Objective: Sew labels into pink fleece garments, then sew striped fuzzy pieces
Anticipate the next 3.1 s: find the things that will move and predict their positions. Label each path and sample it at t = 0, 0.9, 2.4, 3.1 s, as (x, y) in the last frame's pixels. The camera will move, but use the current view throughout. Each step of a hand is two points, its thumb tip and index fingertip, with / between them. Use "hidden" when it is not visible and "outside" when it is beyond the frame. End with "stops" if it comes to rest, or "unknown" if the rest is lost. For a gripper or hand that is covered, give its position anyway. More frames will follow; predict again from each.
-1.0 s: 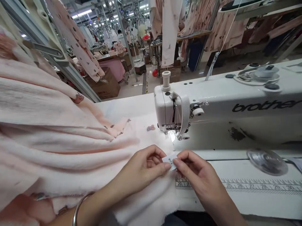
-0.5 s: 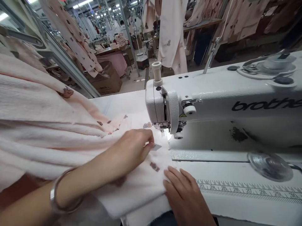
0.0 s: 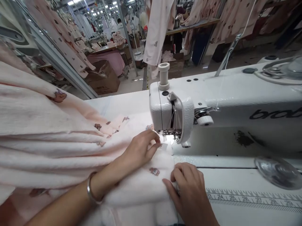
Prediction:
small white label: (163, 148) (166, 154) (164, 150) (161, 140)
pink fleece garment with bear print: (97, 151) (102, 150) (101, 147) (101, 142)
left hand: (159, 144)/(159, 146) (165, 154)/(162, 156) (157, 173)/(165, 155) (153, 160)/(162, 148)
right hand: (169, 176)/(171, 181) (170, 177)/(172, 158) (170, 168)/(168, 153) (167, 155)/(165, 144)

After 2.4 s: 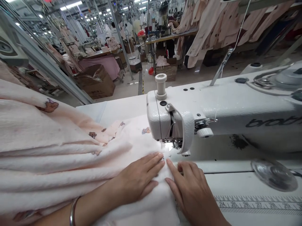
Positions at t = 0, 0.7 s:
small white label: (164, 158) (160, 147)
left hand: (157, 184)/(165, 164) (153, 170)/(161, 156)
right hand: (171, 178)/(168, 161) (167, 164)/(164, 151)

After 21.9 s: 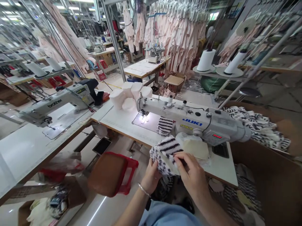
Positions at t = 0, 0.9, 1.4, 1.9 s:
stack of striped fuzzy pieces: (166, 155) (159, 148) (160, 150) (157, 147)
left hand: (157, 159)/(158, 150) (156, 152)/(152, 147) (158, 152)/(154, 148) (155, 150)/(152, 146)
right hand: (178, 158)/(175, 159) (163, 156)/(163, 154) (167, 154)/(165, 157) (158, 160)/(152, 157)

